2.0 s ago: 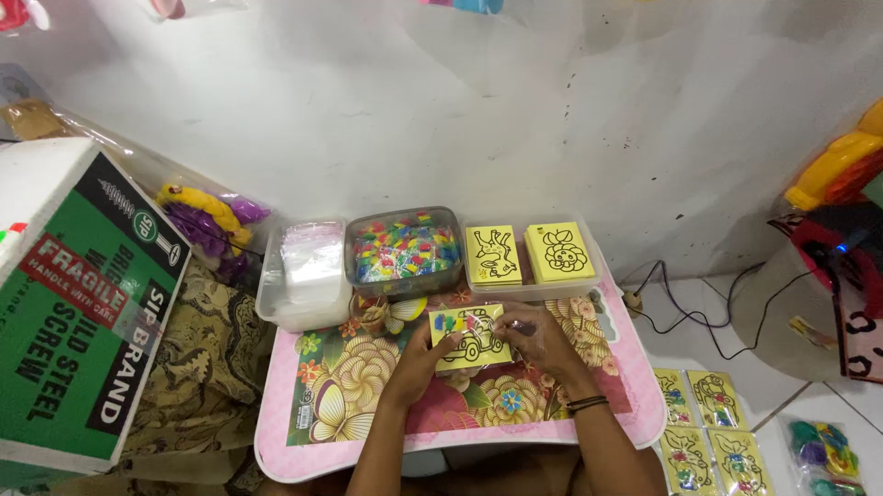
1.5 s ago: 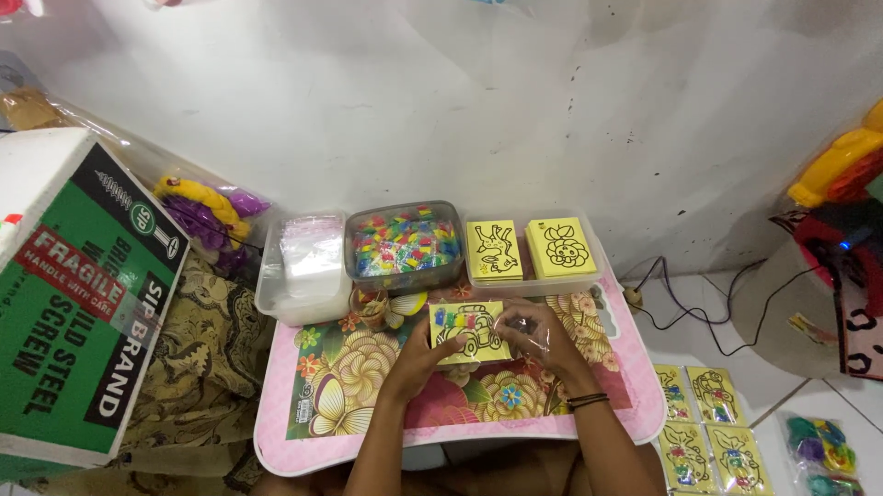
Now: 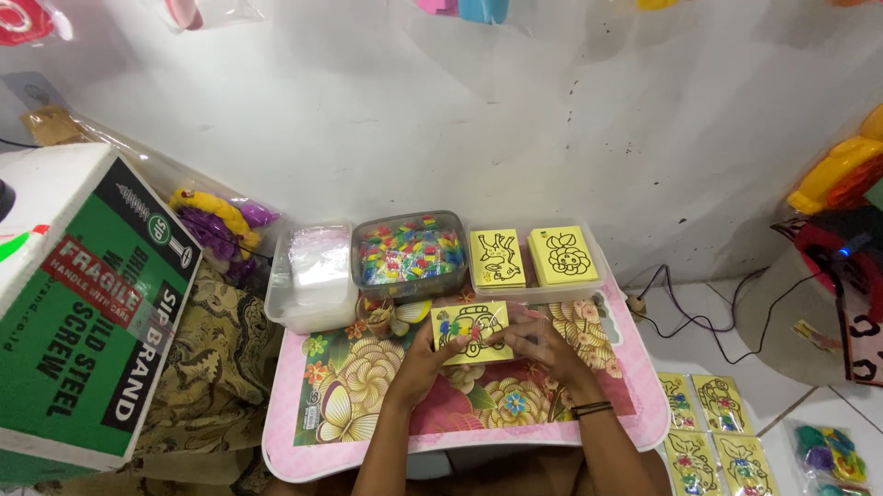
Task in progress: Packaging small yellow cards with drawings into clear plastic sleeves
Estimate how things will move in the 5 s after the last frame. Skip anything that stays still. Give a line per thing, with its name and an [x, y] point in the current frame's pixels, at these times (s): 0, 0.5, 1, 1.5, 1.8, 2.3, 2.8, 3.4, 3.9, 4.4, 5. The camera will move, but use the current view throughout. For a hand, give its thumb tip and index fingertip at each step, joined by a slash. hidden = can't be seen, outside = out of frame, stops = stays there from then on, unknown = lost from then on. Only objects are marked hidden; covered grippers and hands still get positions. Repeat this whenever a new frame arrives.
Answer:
yellow car card in clear sleeve: [472, 332] [472, 333] [474, 332] [470, 327] [466, 322] [496, 346] [482, 330] [480, 330] [482, 334] [485, 340] [488, 345]
right hand: [507, 335]/[488, 339] [502, 337]/[481, 328] [545, 307]/[533, 343] [520, 338]/[528, 311] [505, 343]/[511, 308] [517, 310]/[534, 282] [510, 333]/[511, 288] [506, 339]/[508, 292] [506, 336]/[505, 292] [497, 338]/[504, 292] [510, 330]/[517, 280]

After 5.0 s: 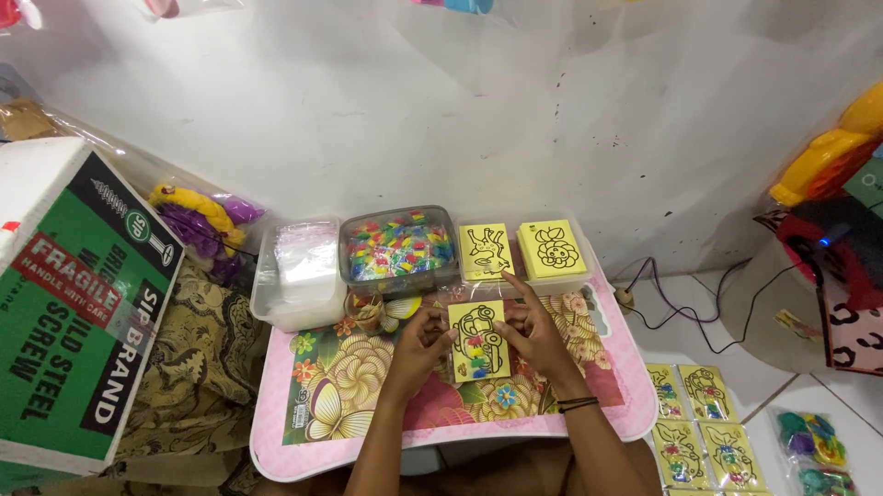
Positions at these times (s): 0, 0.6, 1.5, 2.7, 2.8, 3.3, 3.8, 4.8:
left hand: [455, 329]/[449, 320] [452, 328]/[452, 319] [448, 321]/[444, 299] [443, 322]/[445, 316] [447, 323]/[451, 315] [453, 327]/[454, 331] [440, 319]/[446, 320] [431, 319]/[431, 313]
right hand: [501, 325]/[507, 275] [496, 330]/[502, 276] [496, 325]/[492, 292] [497, 326]/[501, 316] stops

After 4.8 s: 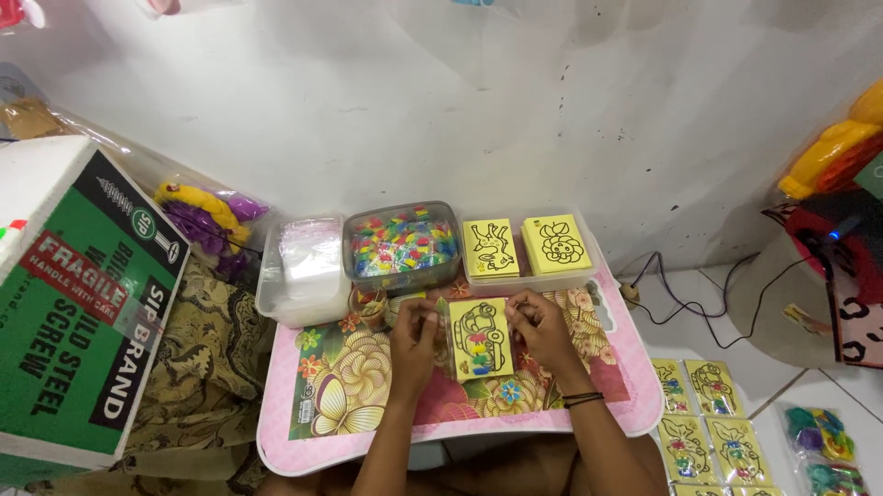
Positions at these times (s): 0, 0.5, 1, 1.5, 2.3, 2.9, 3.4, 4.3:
yellow car card in clear sleeve: [480, 338] [479, 334] [481, 334] [487, 348] [484, 345] [478, 343] [486, 340] [821, 337]
left hand: [433, 315]/[434, 308] [444, 320]/[438, 297] [452, 322]/[442, 296] [452, 321]/[452, 316] [452, 318]/[454, 320] [444, 315]/[449, 321] [450, 316]/[456, 326] [450, 291]/[450, 302]
right hand: [507, 310]/[506, 310] [507, 313]/[503, 308] [506, 313]/[505, 313] [500, 315]/[502, 317] [505, 309]/[508, 316] [500, 318]/[504, 315] [502, 311]/[507, 309] [842, 320]/[840, 325]

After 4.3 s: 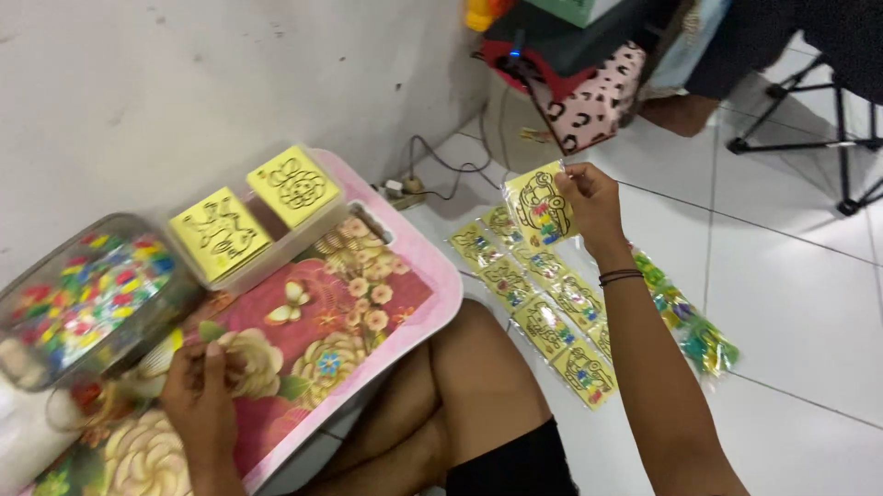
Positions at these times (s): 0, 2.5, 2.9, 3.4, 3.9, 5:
yellow car card in clear sleeve: [541, 204] [560, 287] [554, 288] [547, 303] stops
left hand: [210, 346]/[219, 355] [209, 381]/[217, 395] [216, 377]/[226, 393] [250, 378]/[255, 379] [251, 370]/[249, 404] [211, 384]/[203, 404]
right hand: [557, 176]/[559, 180] [543, 313]/[545, 288] [546, 309]/[546, 287] [553, 288]/[547, 272] [310, 336]/[325, 331] [264, 342]/[280, 340]

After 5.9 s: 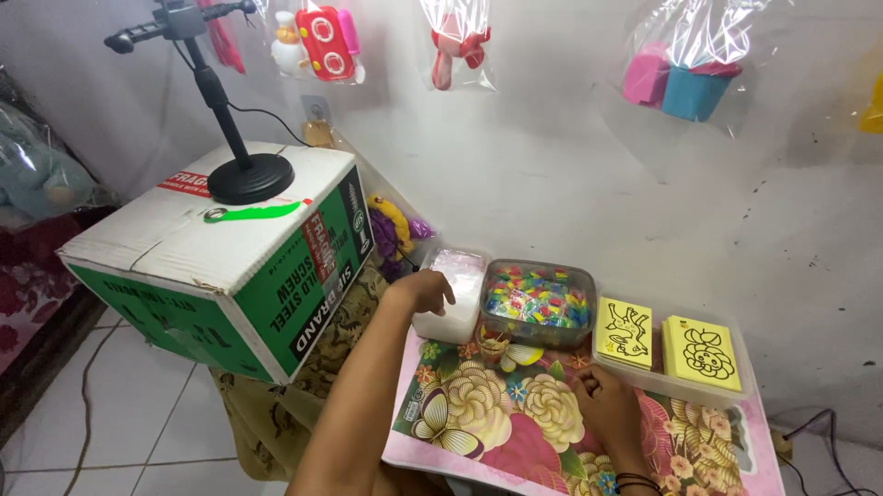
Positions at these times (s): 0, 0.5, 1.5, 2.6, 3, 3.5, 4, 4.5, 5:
empty clear plastic sleeve: hidden hidden [451, 289] [580, 383] [576, 393] [579, 383] [599, 388] [594, 381] [592, 382]
left hand: [442, 314]/[454, 305] [439, 312]/[452, 316] [443, 307]/[452, 317] [565, 425]/[585, 426] [548, 428]/[559, 430] [529, 405]/[545, 396] [576, 381]/[555, 338] [566, 377]/[568, 378] [559, 364]/[555, 376]
right hand: [577, 383]/[578, 389] [576, 381]/[576, 386] [578, 380]/[577, 386] [611, 374]/[578, 376] [597, 376]/[595, 382] [622, 386]/[624, 389] [635, 390]/[636, 389] [627, 383]/[627, 384] [631, 373]/[629, 380]

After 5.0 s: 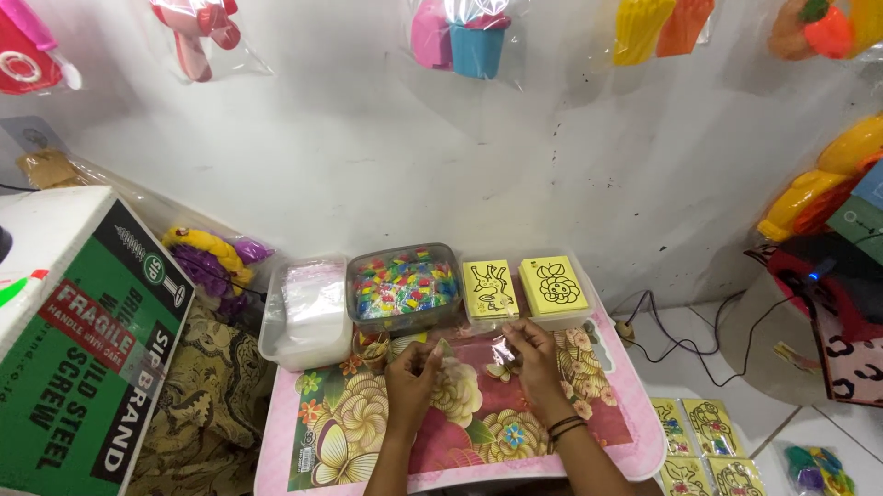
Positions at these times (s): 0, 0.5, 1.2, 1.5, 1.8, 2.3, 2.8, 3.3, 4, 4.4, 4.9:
empty clear plastic sleeve: [475, 351] [475, 358] [475, 349] [475, 360] [477, 361] [478, 355] [480, 348] [478, 348] [461, 327] [452, 324] [456, 336]
left hand: [440, 347]/[441, 360] [440, 347]/[439, 364] [440, 347]/[441, 364] [446, 354]/[451, 360] [450, 355]/[454, 362] [448, 352]/[448, 367] [442, 351]/[444, 365] [432, 348]/[439, 362] [422, 345]/[430, 356] stops
right hand: [505, 329]/[504, 336] [508, 338]/[508, 351] [515, 339]/[502, 347] [506, 346]/[484, 343] [511, 339]/[485, 341] [519, 336]/[493, 338] [537, 330]/[508, 343] [543, 330]/[531, 343] [543, 301]/[551, 298] [534, 298]/[528, 300] [562, 282]/[544, 274]

